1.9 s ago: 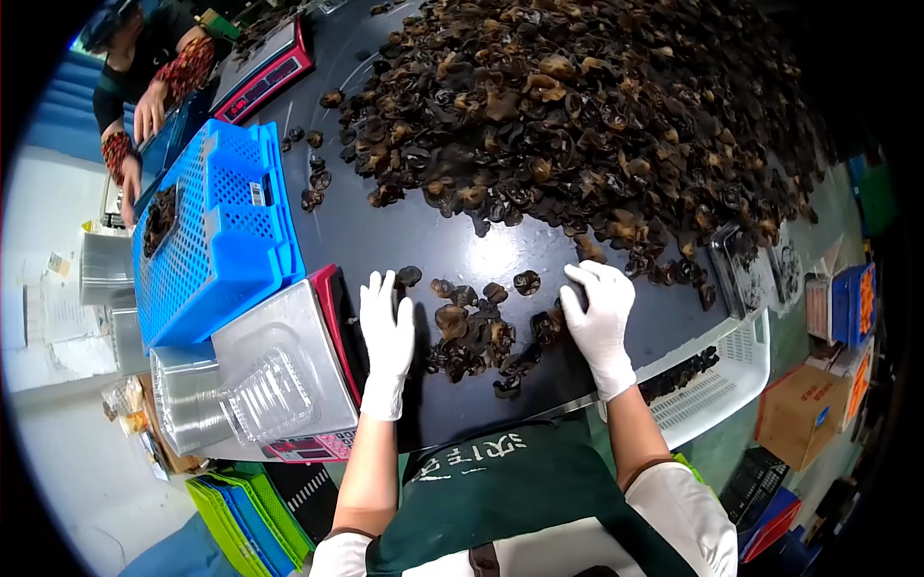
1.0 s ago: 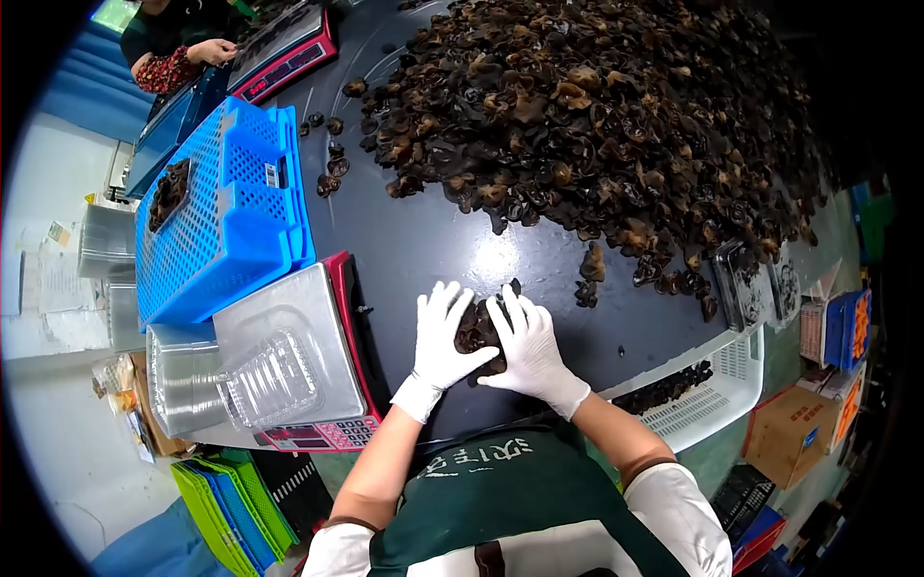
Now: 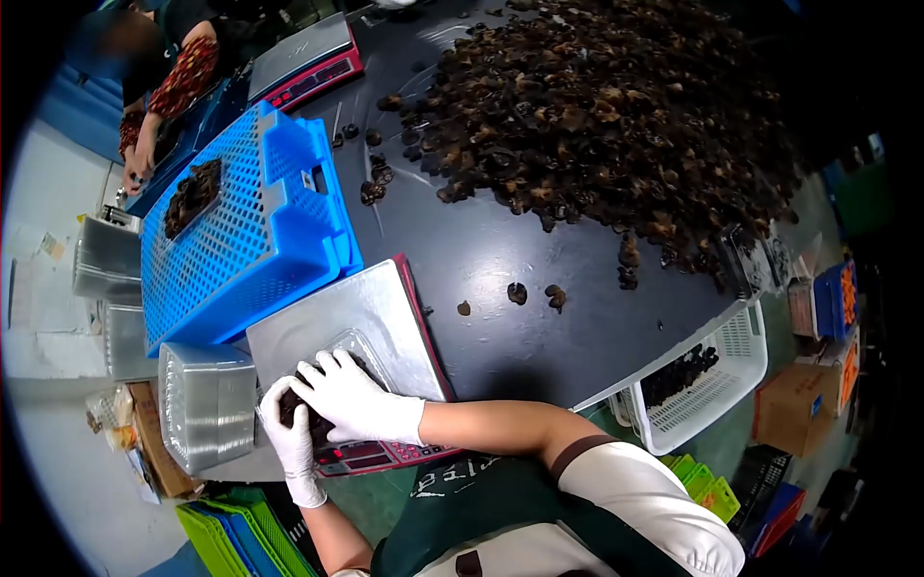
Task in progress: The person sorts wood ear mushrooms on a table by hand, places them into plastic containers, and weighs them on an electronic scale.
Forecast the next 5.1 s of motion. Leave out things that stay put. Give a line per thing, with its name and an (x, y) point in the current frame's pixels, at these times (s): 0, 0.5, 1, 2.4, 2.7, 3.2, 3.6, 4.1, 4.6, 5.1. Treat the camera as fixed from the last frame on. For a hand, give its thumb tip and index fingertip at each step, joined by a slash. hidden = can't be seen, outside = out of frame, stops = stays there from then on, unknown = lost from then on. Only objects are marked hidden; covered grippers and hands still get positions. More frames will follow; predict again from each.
clear plastic tray: (335, 378) (331, 383) (324, 393) (324, 393) (324, 393) (319, 399) (316, 403) (343, 387) stops
handful of wood ear mushrooms: (303, 411) (326, 395) (326, 395) (326, 395) (326, 395) (319, 402) (312, 403) (358, 379) (352, 377) (350, 380)
left hand: (305, 405)/(287, 384) (298, 415)/(270, 389) (596, 270)/(609, 257) (521, 417)/(519, 401) (286, 399)/(275, 385) (268, 391)/(281, 365) (277, 424)/(261, 391) (378, 414)/(336, 360) (308, 439)/(279, 424) (315, 437)/(294, 420)
right hand: (332, 428)/(301, 376) (525, 315)/(505, 296) (616, 312)/(613, 302) (619, 270)/(629, 277) (407, 369)/(415, 363) (387, 403)/(348, 370) (391, 383)/(368, 369) (388, 391)/(369, 379) (431, 363)/(421, 335) (401, 358)/(385, 342)

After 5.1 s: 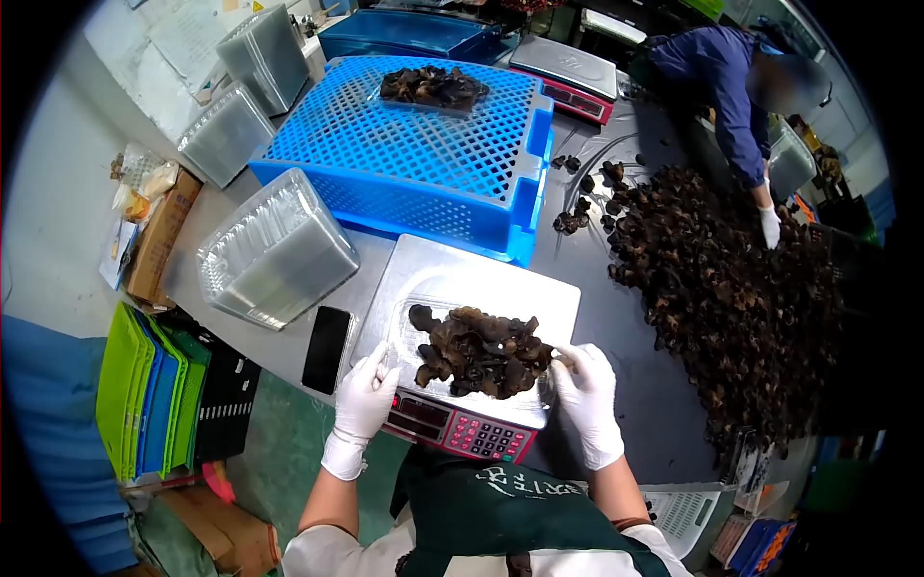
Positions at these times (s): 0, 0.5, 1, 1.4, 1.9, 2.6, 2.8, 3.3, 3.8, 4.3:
clear plastic tray: (474, 351) (474, 351) (474, 349) (476, 223) (426, 131) (423, 117) stops
clear plastic tray: hidden hidden hidden hidden hidden (243, 223) (340, 256) (496, 361) stops
handful of wood ear mushrooms: (481, 352) (481, 352) (480, 350) (479, 219) (429, 127) (423, 115) stops
handful of wood ear mushrooms: hidden hidden hidden hidden hidden hidden hidden hidden (656, 372) (633, 399)
left hand: (395, 373)/(386, 344) (355, 364)/(344, 340) (395, 368)/(389, 346) (383, 234)/(384, 221) (324, 220)/(312, 191) (230, 234)/(229, 233) (339, 317)/(338, 315) (546, 427)/(541, 394) (661, 353)/(671, 322) (622, 428)/(640, 388)
right hand: (555, 366)/(558, 347) (611, 351)/(617, 340) (548, 397)/(557, 365) (558, 263)/(561, 232) (486, 152)/(495, 141) (638, 361)/(633, 345) (645, 396)/(641, 384) (699, 344)/(715, 334) (700, 372)/(714, 359) (684, 396)/(689, 386)

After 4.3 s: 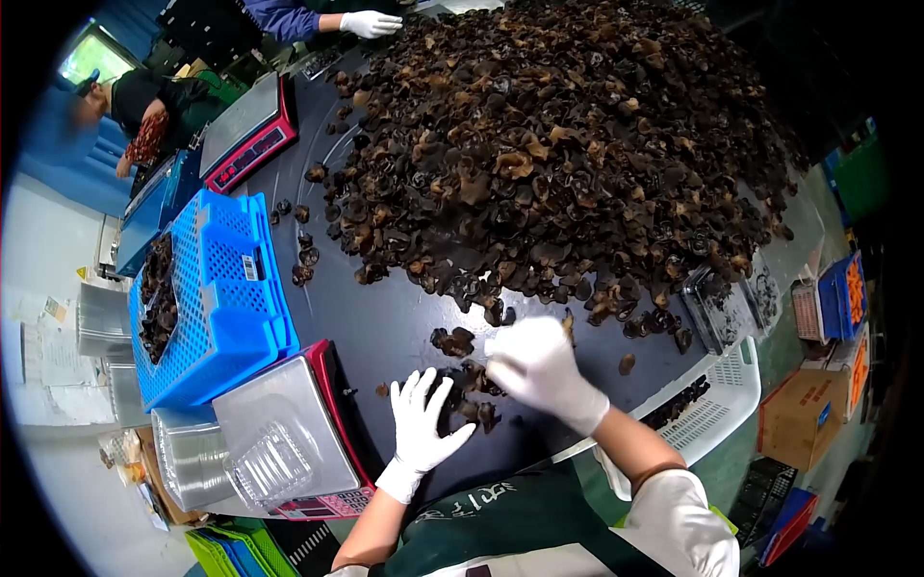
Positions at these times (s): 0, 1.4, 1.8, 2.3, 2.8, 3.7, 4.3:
handful of wood ear mushrooms: (469, 384) (459, 384) (460, 386) (448, 391) (479, 396) (434, 438) (423, 445)
left hand: (469, 427)/(448, 381) (397, 408)/(367, 384) (422, 405)/(415, 379) (401, 397)/(390, 373) (467, 383)/(456, 350) (461, 464)/(386, 427) (363, 426)/(348, 405)
right hand: (497, 365)/(493, 350) (570, 349)/(568, 333) (506, 392)/(503, 363) (517, 391)/(501, 378) (502, 405)/(507, 357) (494, 444)/(475, 402) (461, 421)/(465, 419)

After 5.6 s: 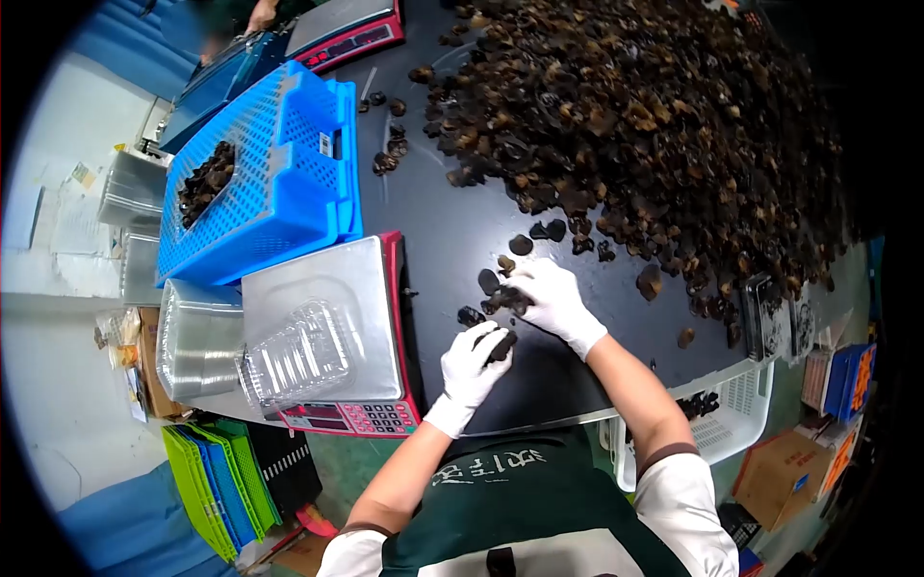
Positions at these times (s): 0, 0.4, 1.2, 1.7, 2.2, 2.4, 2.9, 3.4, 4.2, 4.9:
clear plastic tray: (302, 356) (302, 356) (313, 336) (312, 328) (312, 328) (312, 328) (312, 328) (312, 328) (307, 348) (320, 339)
handful of wood ear mushrooms: (500, 320) (455, 298) (315, 343) (306, 336) (302, 333) (302, 333) (302, 333) (302, 333) (309, 347) (337, 340)
left hand: (507, 350)/(502, 333) (300, 366)/(286, 343) (309, 395)/(249, 336) (358, 356)/(321, 311) (589, 263)/(587, 229) (615, 274)/(607, 222) (553, 251)/(550, 235) (557, 388)/(560, 369) (226, 379)/(218, 357) (323, 381)/(296, 325)
right hand: (514, 300)/(508, 285) (429, 272)/(417, 273) (426, 252)/(434, 219) (464, 287)/(469, 261) (661, 404)/(649, 399) (699, 434)/(694, 434) (703, 466)/(705, 462) (747, 368)/(739, 370) (297, 370)/(280, 330) (321, 376)/(301, 322)

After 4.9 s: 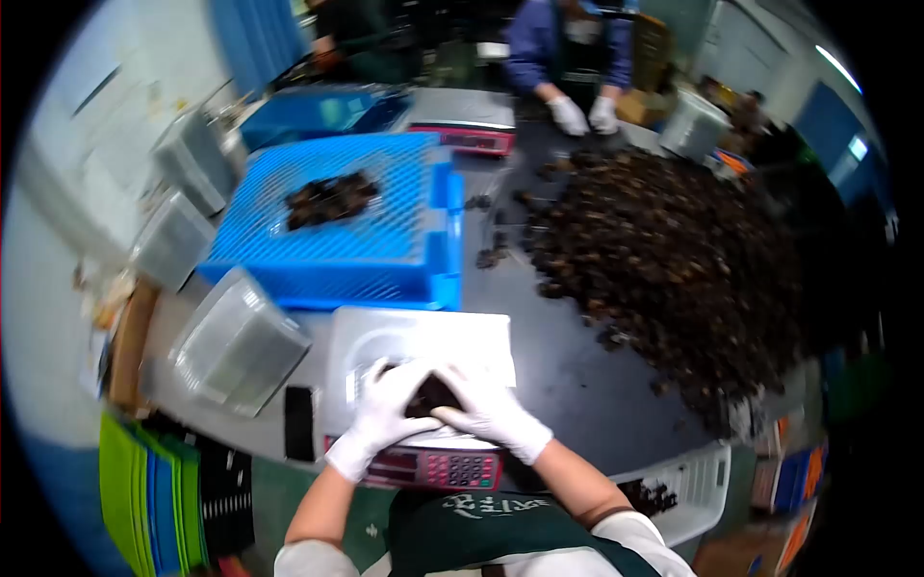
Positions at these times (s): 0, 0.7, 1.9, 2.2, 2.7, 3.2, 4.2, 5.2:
clear plastic tray: (411, 389) (457, 390) (439, 395) (463, 394) (463, 394) (441, 372) (332, 165) (332, 165)
handful of wood ear mushrooms: (429, 394) (463, 388) (447, 395) (458, 393) (458, 393) (442, 370) (331, 164) (331, 164)
left hand: (437, 424)/(432, 367) (462, 429)/(453, 368) (418, 440)/(369, 379) (341, 420)/(311, 391) (368, 412)/(348, 380) (369, 396)/(367, 380) (234, 359)/(230, 353) (400, 415)/(401, 403)
right hand: (439, 419)/(435, 366) (639, 375)/(638, 366) (494, 396)/(477, 376) (556, 402)/(546, 389) (563, 407)/(556, 392) (518, 383)/(510, 367) (380, 236)/(396, 215) (589, 419)/(580, 413)

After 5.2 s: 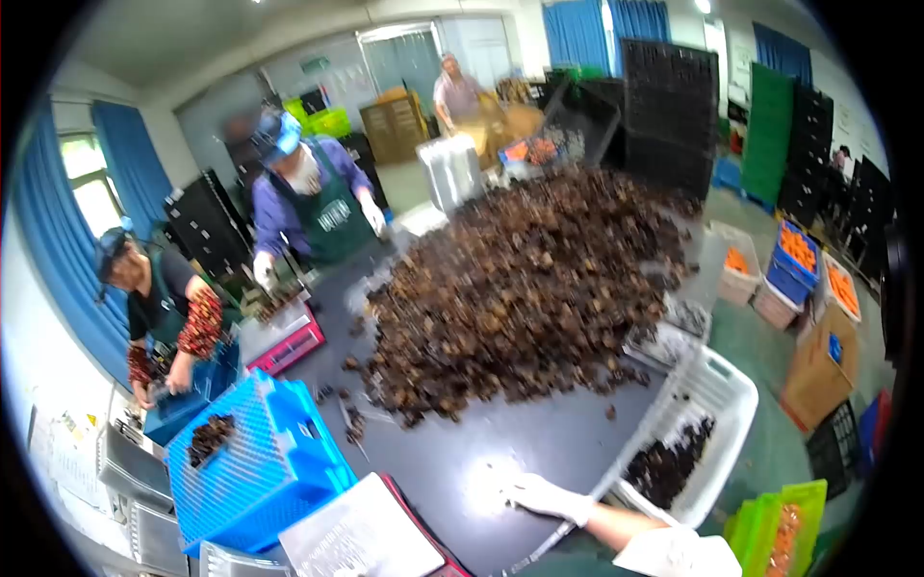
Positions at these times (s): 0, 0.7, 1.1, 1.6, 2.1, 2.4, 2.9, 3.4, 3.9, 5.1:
handful of wood ear mushrooms: hidden (517, 400) (534, 409) (535, 443) (535, 443) (538, 442) (528, 454) (528, 454) (542, 437) (521, 423)
left hand: outside/(354, 573) (497, 485)/(476, 459) (526, 427)/(512, 401) (459, 455)/(440, 438) (481, 453)/(469, 432) (517, 443)/(514, 426) (448, 434)/(441, 423) (483, 457)/(479, 442) (517, 423)/(515, 411) (565, 422)/(568, 413)
right hand: (503, 491)/(497, 490) (512, 438)/(506, 417) (550, 401)/(553, 375) (601, 397)/(603, 376) (567, 410)/(565, 389) (551, 419)/(543, 405) (581, 400)/(579, 397) (592, 452)/(587, 439) (555, 415)/(556, 403) (626, 399)/(622, 394)

